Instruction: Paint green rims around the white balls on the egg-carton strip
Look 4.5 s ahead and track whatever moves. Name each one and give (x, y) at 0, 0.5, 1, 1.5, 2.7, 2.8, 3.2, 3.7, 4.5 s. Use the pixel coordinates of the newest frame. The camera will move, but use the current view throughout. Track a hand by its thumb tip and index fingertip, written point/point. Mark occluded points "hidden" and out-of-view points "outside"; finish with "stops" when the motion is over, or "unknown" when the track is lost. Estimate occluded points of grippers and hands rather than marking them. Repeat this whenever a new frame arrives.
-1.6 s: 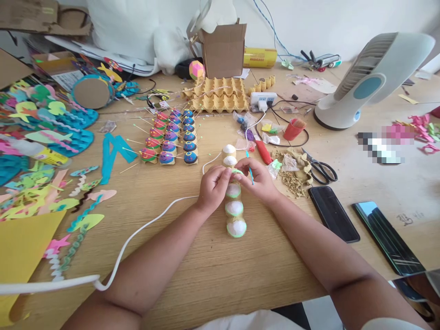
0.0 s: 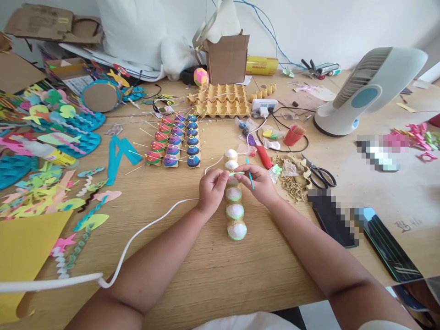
left hand: (228, 170)/(228, 182) (238, 175)/(236, 170) (234, 172)/(234, 178) (234, 172)/(233, 171) (234, 173)/(234, 166) (234, 173)/(235, 168) stops
right hand: (233, 178)/(234, 173) (239, 171)/(239, 175) (239, 172)/(243, 180) (236, 172)/(241, 173) (235, 173)/(241, 170) (235, 173)/(240, 171) (234, 176)/(236, 171) (241, 168)/(240, 177) (237, 170)/(241, 173)

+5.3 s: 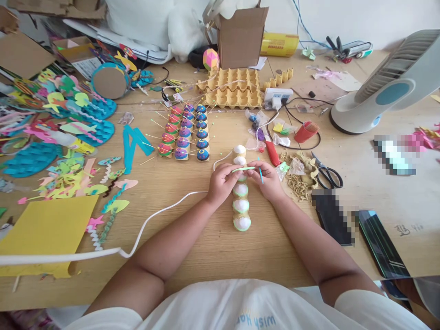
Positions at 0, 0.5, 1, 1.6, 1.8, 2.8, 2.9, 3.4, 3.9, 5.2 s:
right hand: (246, 172)/(248, 168) (250, 169)/(246, 169) (250, 166)/(246, 168) (257, 166)/(255, 166) (251, 169)/(253, 168) stops

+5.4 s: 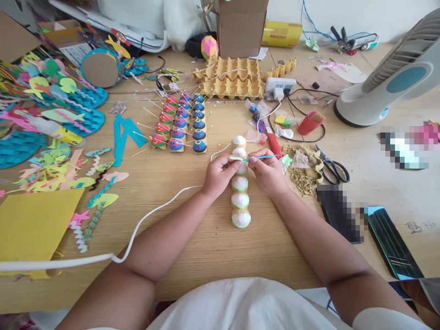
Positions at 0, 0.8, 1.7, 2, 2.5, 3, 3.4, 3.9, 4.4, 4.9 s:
light green clay strip: (236, 159) (236, 159) (236, 159) (236, 159) (235, 158) (228, 152) (228, 154) (229, 154) (231, 159) (225, 161)
left hand: (242, 161)/(243, 162) (242, 161)/(243, 161) (242, 161)/(243, 160) (242, 161)/(243, 160) (241, 159)/(242, 158) (231, 152)/(233, 152) (232, 153)/(232, 152) (238, 155)/(232, 154) (244, 160)/(236, 156) (244, 162)/(231, 162)

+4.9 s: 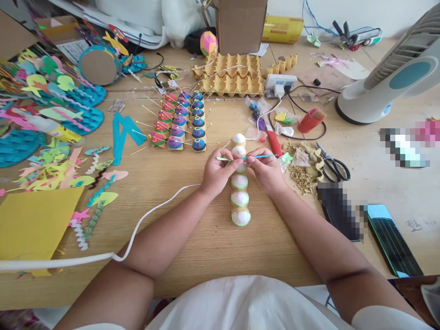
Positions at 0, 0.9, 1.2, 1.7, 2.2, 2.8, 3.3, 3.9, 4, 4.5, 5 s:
thin teal sculpting tool: (258, 157) (261, 160) (260, 164) (265, 160) (290, 160) (297, 158) (297, 161) (272, 161) (265, 163) (256, 167) (250, 171)
light green clay strip: (224, 159) (228, 155) (230, 158) (223, 154) (224, 154) (224, 154) (224, 154) (225, 154) (228, 155) (237, 166) (232, 169)
left hand: (244, 160)/(230, 160) (244, 158)/(237, 152) (246, 160)/(241, 154) (238, 153)/(232, 152) (239, 153)/(233, 152) (238, 153)/(233, 152) (238, 153)/(233, 152) (238, 155)/(237, 152) (239, 158)/(239, 154) (225, 154)/(240, 145) (220, 156)/(236, 140)
right hand: (248, 159)/(251, 158) (243, 159)/(245, 155) (243, 161)/(242, 162) (250, 152)/(256, 162) (284, 138)/(275, 150) (295, 136)/(286, 147) (295, 135)/(285, 154) (258, 154)/(255, 154) (245, 162)/(247, 158) (233, 172)/(236, 162) (234, 172)/(231, 167)

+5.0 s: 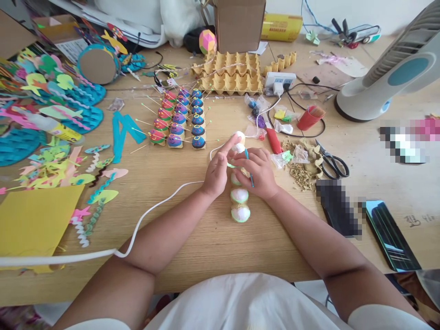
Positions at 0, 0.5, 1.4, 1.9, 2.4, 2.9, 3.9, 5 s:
thin teal sculpting tool: (250, 168) (261, 158) (263, 157) (262, 159) stops
light green clay strip: (232, 166) (241, 155) stops
left hand: (219, 153)/(236, 137) (244, 157)/(241, 149) (241, 154)/(240, 152) (240, 154)/(241, 155) (243, 157)/(240, 147) (238, 152)/(237, 154) (241, 155)/(239, 152) (243, 157)/(241, 151)
right hand: (233, 169)/(231, 164) (244, 156)/(244, 154) (244, 157)/(244, 153) (242, 158)/(242, 155) (246, 154)/(245, 155) (246, 154)/(245, 161) (248, 151)/(246, 158) (244, 153)/(244, 158)

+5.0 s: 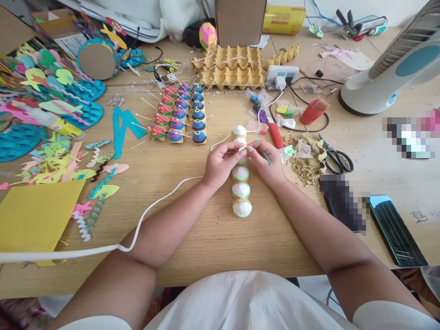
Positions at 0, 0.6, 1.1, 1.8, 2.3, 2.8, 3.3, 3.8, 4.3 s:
left hand: (245, 151)/(242, 145) (240, 146)/(238, 154) (234, 143)/(237, 148) (242, 147)/(240, 146) (241, 148)/(238, 144) (242, 148)/(241, 145) (243, 150)/(242, 145) (243, 149)/(242, 146) (228, 140)/(236, 139)
right hand: (246, 147)/(246, 153) (245, 149)/(244, 157) (243, 150)/(243, 154) (246, 150)/(241, 144) (241, 151)/(242, 152) (242, 151)/(240, 145) (244, 149)/(245, 150) (242, 152)/(242, 146) (246, 148)/(245, 150)

